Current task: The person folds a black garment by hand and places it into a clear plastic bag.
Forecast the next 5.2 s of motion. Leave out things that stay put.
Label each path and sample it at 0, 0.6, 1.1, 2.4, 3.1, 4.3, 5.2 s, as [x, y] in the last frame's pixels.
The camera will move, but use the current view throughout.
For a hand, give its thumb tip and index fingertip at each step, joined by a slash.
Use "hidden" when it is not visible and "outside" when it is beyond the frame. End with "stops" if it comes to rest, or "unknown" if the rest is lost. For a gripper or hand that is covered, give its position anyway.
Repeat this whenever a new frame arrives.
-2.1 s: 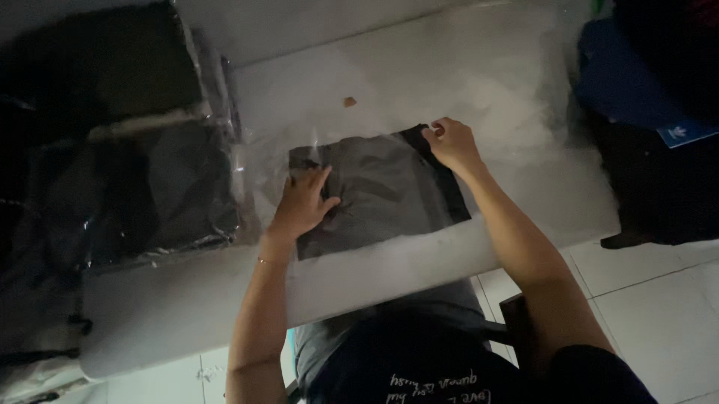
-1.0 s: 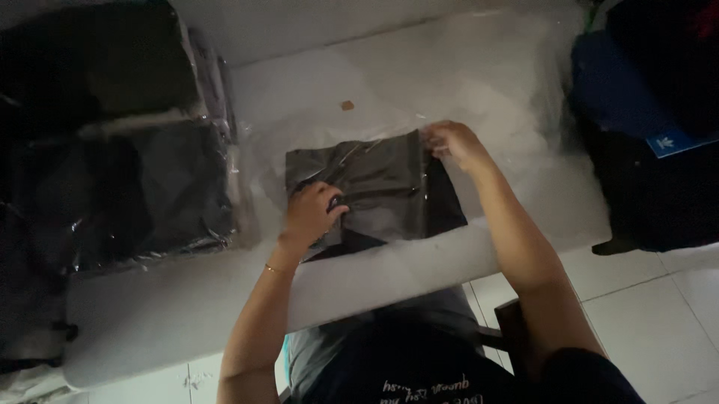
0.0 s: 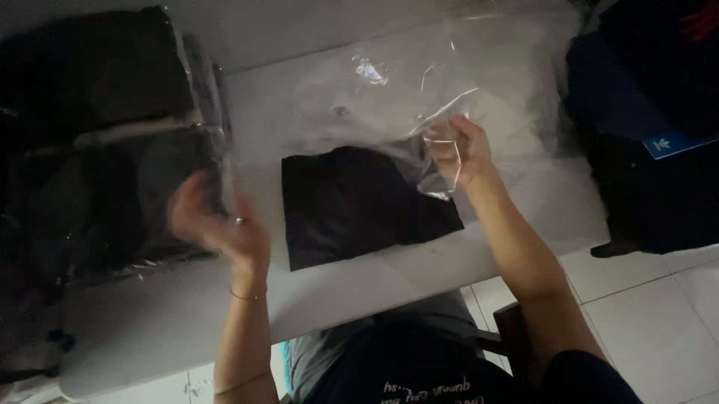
black garment: [368, 206] [368, 206] [368, 206] [370, 205] [368, 200] [381, 192] [519, 157]
clear plastic bag: [376, 112] [343, 161] [343, 173] [352, 185] stops
left hand: [240, 190]/[193, 187] [318, 185]/[252, 169] [314, 209]/[301, 170] [341, 247]/[301, 230] [335, 227]/[289, 214] [416, 244]/[402, 220] [347, 211]/[338, 220]
right hand: [450, 117]/[447, 130] [400, 154]/[399, 160] [400, 150]/[403, 150] [416, 198]/[430, 177] [433, 190]/[445, 186] [376, 207]/[393, 181] [519, 161]/[527, 118]

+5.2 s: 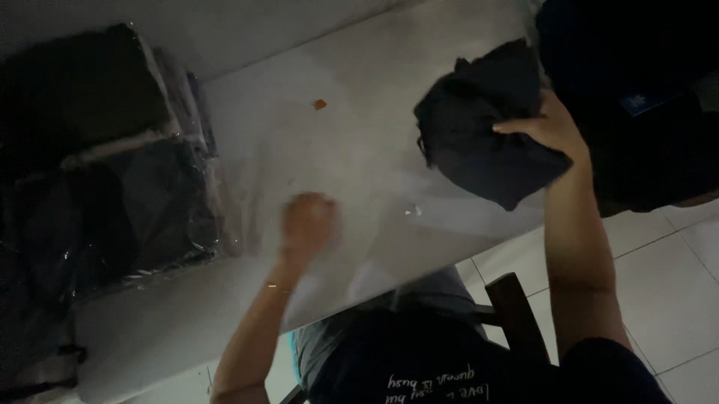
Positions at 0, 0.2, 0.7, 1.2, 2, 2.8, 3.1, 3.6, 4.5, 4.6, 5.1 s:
black garment: [490, 129] [470, 128] [439, 155] [405, 221] [375, 205] [374, 204] [376, 211] [366, 193] [365, 182] [364, 179] [362, 191]
clear plastic bag: [331, 196] [335, 199] [311, 188] [318, 189] [311, 185] [318, 176] [316, 181] [320, 179] stops
left hand: [332, 201]/[325, 211] [402, 250]/[390, 230] [376, 212]/[373, 211] [331, 199]/[339, 205] [329, 209]/[331, 209] [334, 216]/[333, 216] [340, 225]/[334, 225] [386, 280]/[378, 272] [396, 253]/[370, 247] [400, 257]/[376, 245] [398, 257]/[394, 236]
right hand: [492, 132]/[497, 88] [482, 139]/[503, 84] [466, 163]/[472, 122] [406, 230]/[406, 217] [357, 208]/[372, 188] [365, 279]/[357, 273] [383, 232]/[379, 207] [416, 261]/[380, 212] [394, 187]/[380, 183] [391, 188]/[382, 184] [384, 200]/[360, 186]

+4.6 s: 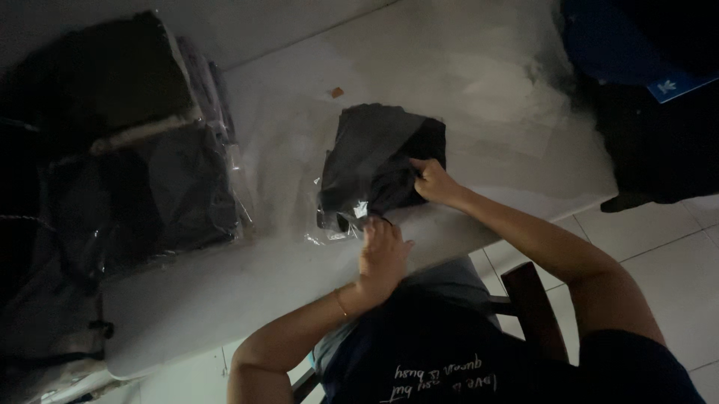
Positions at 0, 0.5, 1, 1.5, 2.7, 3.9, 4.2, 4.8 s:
black garment: [379, 166] [376, 176] [378, 179] [371, 179] [356, 163] [336, 162] [331, 159] [343, 166]
clear plastic bag: [339, 163] [339, 167] [346, 166] [349, 164] [344, 155] [351, 174] [373, 180] [381, 190]
left hand: [413, 243]/[389, 231] [412, 242]/[408, 220] [390, 230]/[396, 219] [381, 217]/[383, 195] [417, 262]/[387, 238] [429, 272]/[413, 233] [481, 274]/[442, 230] [395, 249]/[388, 252]
right hand: [405, 175]/[396, 171] [398, 185]/[375, 171] [357, 206]/[347, 188] [380, 203]/[365, 180] [359, 189]/[351, 161] [338, 186]/[333, 163] [344, 186]/[326, 163] [366, 189]/[350, 169]

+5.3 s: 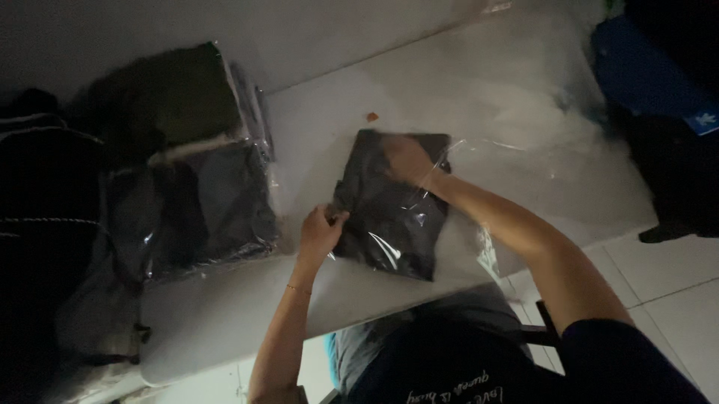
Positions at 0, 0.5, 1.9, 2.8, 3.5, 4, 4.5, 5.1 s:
black garment: [391, 202] [390, 213] [391, 209] [392, 214] [396, 214] [398, 218] [398, 215] [387, 203]
left hand: [348, 212]/[331, 210] [342, 171]/[318, 175] [342, 144]/[345, 154] [347, 156]/[338, 156] [345, 144]/[328, 152] [332, 137]/[327, 142] [339, 150]/[335, 154] [337, 149]/[323, 153]
right hand: [384, 167]/[382, 150] [369, 176]/[363, 160] [368, 180]/[356, 159] [375, 186]/[365, 173] [371, 183]/[367, 162] [382, 185]/[370, 173] [362, 175]/[353, 153] [380, 184]/[368, 171]

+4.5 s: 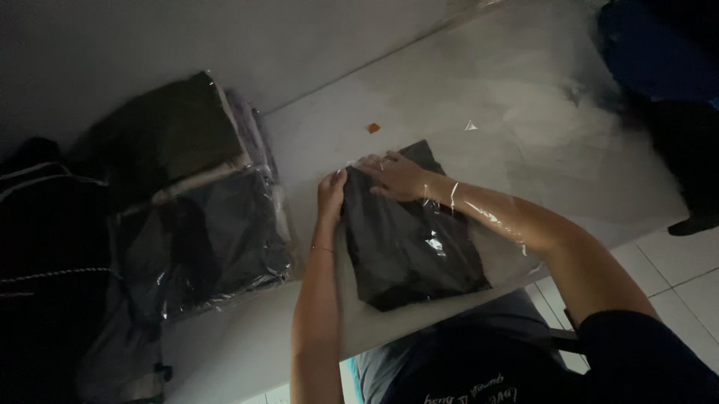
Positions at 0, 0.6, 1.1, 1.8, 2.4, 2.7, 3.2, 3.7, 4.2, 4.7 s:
black garment: [412, 228] [400, 216] [403, 215] [400, 215] [391, 217] stops
clear plastic bag: [433, 222] [426, 213] [428, 214] [425, 214] [418, 217] stops
left hand: [346, 166]/[342, 169] [343, 166]/[330, 170] [351, 193]/[330, 192] [350, 197]/[341, 206] [336, 202]/[330, 206] [337, 206]/[333, 208] stops
right hand: [371, 190]/[360, 168] [391, 198]/[377, 184] [424, 194]/[414, 167] [428, 245]/[405, 219] [397, 255]/[372, 228] [395, 276]/[367, 264] [376, 294]/[346, 275] [410, 294]/[370, 281] [431, 292]/[389, 282] [417, 303]/[386, 301]

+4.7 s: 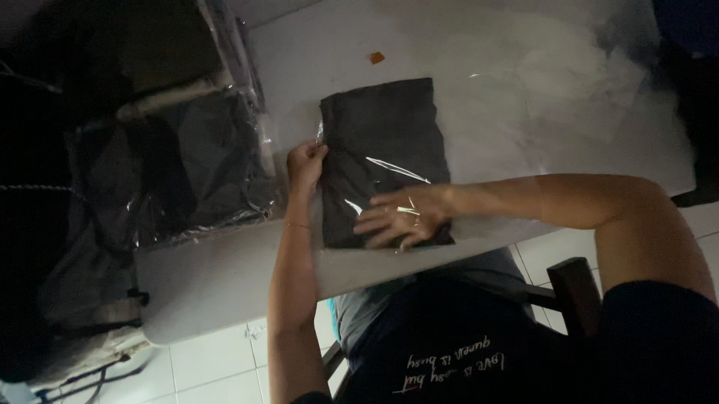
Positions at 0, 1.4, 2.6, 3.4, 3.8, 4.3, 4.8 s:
clear plastic bag: [412, 168] [415, 168] [413, 155] [414, 151] [423, 169] stops
left hand: [326, 146]/[321, 141] [354, 157]/[352, 150] [356, 245]/[369, 208] [285, 153]/[289, 174] [313, 117]/[322, 131] [359, 137]/[339, 118] [350, 135]/[329, 119]
right hand: [399, 251]/[368, 246] [446, 261]/[418, 226] [469, 189]/[457, 185] [466, 68]/[469, 87] [436, 54]/[431, 57] [486, 63]/[516, 45] [424, 120]/[417, 101]

